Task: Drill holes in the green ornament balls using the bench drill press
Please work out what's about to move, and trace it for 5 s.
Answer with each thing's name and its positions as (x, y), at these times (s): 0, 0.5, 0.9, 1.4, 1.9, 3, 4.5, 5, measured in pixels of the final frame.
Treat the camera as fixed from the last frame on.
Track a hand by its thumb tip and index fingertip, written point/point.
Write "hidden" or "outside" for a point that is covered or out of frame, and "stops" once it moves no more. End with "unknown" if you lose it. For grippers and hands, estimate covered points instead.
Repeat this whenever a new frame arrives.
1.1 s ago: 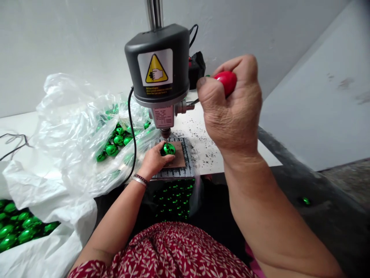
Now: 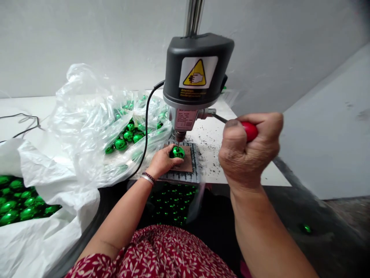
drill press lever with red knob: (247, 130) (240, 141) (261, 93) (262, 87) (263, 88) (260, 90) stops
green ornament ball: (177, 153) (178, 153) (177, 155) (174, 210) hidden hidden hidden hidden
green ornament ball: hidden hidden hidden hidden hidden (114, 169) (142, 148) (168, 151)
left hand: (181, 161)/(178, 149) (182, 161)/(178, 148) (181, 162)/(177, 151) (161, 179)/(161, 160) (115, 164)/(119, 160) (108, 174)/(118, 166) (139, 146)/(142, 138) (173, 156)/(171, 148)
right hand: (232, 122)/(235, 127) (223, 135)/(225, 137) (241, 84)/(242, 94) (240, 81)/(243, 88) (242, 80)/(247, 87) (237, 76)/(240, 87) stops

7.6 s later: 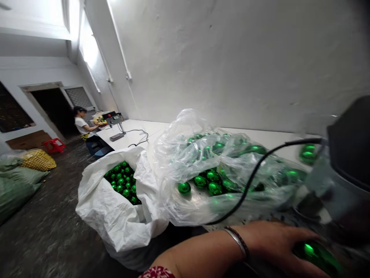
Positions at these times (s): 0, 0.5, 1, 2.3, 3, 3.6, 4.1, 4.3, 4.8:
green ornament ball: (317, 257) (304, 250) (305, 249) (305, 249) (305, 248) (303, 247) (304, 247) (304, 249) (302, 246)
left hand: outside/(318, 242) (322, 276)/(305, 236) (325, 275)/(305, 243) (319, 277)/(309, 235) (319, 271)/(302, 239) outside/(307, 234) (322, 277)/(298, 229) outside/(307, 231) (315, 271)/(301, 230)

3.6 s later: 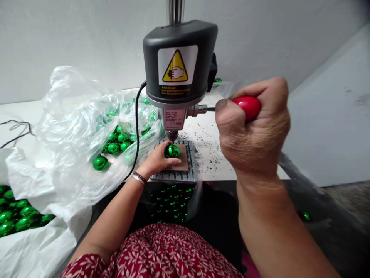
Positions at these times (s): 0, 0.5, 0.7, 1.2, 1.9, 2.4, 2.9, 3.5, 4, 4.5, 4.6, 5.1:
drill press lever with red knob: (246, 108) (248, 108) (247, 109) (248, 108) (247, 114) (240, 130) (228, 145) (254, 78) (253, 79) (253, 80) (252, 81) (249, 81)
green ornament ball: (172, 152) (173, 152) (173, 152) (173, 152) (173, 152) (173, 152) (173, 152) (169, 162) hidden hidden hidden hidden
green ornament ball: (100, 163) (100, 163) (100, 163) (100, 163) (100, 163) (100, 163) (100, 163) (100, 163) (108, 156) (112, 150) (115, 147) (156, 152)
left hand: (179, 162)/(173, 144) (178, 160)/(171, 144) (178, 161)/(174, 143) (177, 159)/(172, 144) (178, 160)/(173, 145) (178, 160)/(174, 147) (179, 160)/(172, 144) (173, 173)/(170, 154) (115, 156)/(116, 150) (117, 153)/(113, 145) (114, 148)/(116, 141) (158, 149)/(157, 147)
right hand: (225, 100)/(230, 108) (225, 102)/(230, 108) (225, 103)/(228, 107) (223, 102)/(228, 107) (224, 108)/(229, 111) (218, 122)/(225, 126) (215, 136)/(217, 139) (230, 68)/(231, 81) (230, 76)/(235, 84) (228, 75)/(234, 79) (229, 73)/(234, 77) (220, 73)/(233, 79)

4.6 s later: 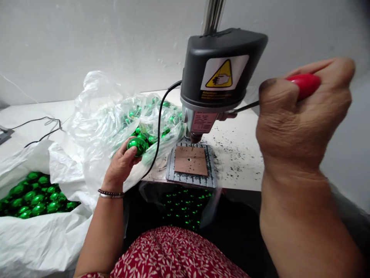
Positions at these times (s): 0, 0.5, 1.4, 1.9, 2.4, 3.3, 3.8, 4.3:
drill press lever with red knob: (302, 86) (296, 86) (301, 86) (299, 107) (297, 109) (272, 145) (259, 155) (300, 91)
green ornament ball: (137, 146) (176, 154) (192, 155) (193, 155) (192, 156) (192, 155) (192, 156) (190, 170)
left hand: (139, 146)/(139, 140) (178, 150)/(176, 149) (196, 161)/(192, 153) (196, 161)/(193, 154) (196, 161)/(190, 155) (195, 161)/(191, 154) (196, 161)/(192, 154) (194, 179)/(189, 166)
right hand: (273, 78)/(277, 82) (262, 78)/(276, 84) (262, 78)/(290, 83) (268, 98)/(282, 107) (266, 101)/(278, 106) (251, 135)/(255, 137) (246, 143)/(249, 144) (273, 79)/(273, 90)

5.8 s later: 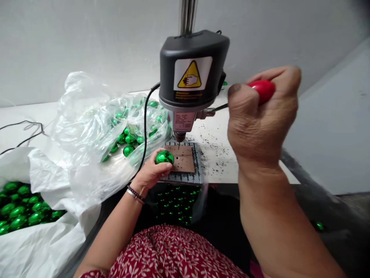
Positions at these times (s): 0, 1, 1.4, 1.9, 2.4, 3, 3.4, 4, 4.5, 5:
drill press lever with red knob: (261, 91) (262, 85) (261, 85) (262, 85) (261, 91) (249, 130) (241, 143) (257, 108) (260, 91) (263, 91)
green ornament ball: (164, 159) (171, 152) (175, 153) (178, 153) (179, 154) (179, 154) (179, 154) (178, 155) (182, 202) hidden
left hand: (173, 164)/(167, 152) (177, 152)/(171, 147) (178, 153)/(174, 146) (181, 158)/(177, 147) (183, 158)/(181, 151) (183, 159)/(181, 153) (183, 159)/(181, 153) (183, 162)/(181, 153) (171, 178)/(171, 162) (137, 148)/(131, 146)
right hand: (237, 87)/(240, 91) (242, 80)/(256, 81) (239, 78)/(257, 82) (237, 79)/(254, 83) (236, 85)/(248, 89) (230, 120)/(236, 124) (225, 134)/(227, 135) (233, 104)/(233, 109) (234, 85)/(240, 90) (234, 87)/(239, 90)

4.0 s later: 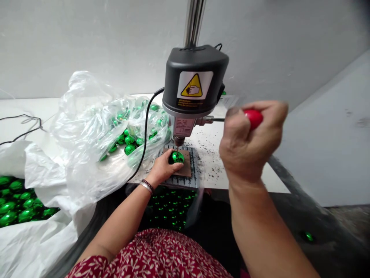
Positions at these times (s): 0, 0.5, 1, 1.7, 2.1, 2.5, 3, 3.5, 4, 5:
drill press lever with red knob: (252, 119) (256, 105) (258, 105) (256, 104) (257, 104) (257, 104) (256, 109) (250, 132) (241, 146) (258, 99)
green ornament ball: (176, 158) (177, 204) hidden hidden hidden hidden hidden hidden hidden hidden
green ornament ball: (130, 150) (130, 150) (131, 147) (165, 159) (171, 157) (175, 157) (177, 158) (177, 158) (177, 158) (175, 181)
left hand: (181, 165)/(179, 157) (168, 180)/(169, 164) (136, 149)/(130, 147) (170, 163)/(168, 155) (173, 166)/(172, 151) (177, 162)/(176, 149) (180, 165)/(177, 150) (181, 166)/(178, 150) (181, 166)/(178, 151) (178, 192)/(179, 169)
right hand: (232, 114)/(231, 118) (233, 97)/(238, 101) (233, 99)/(237, 101) (236, 98)/(243, 102) (235, 96)/(248, 102) (237, 97)/(249, 103) (236, 101)/(245, 106) (232, 128)/(235, 131) (225, 137)/(227, 142) (236, 94)/(240, 100)

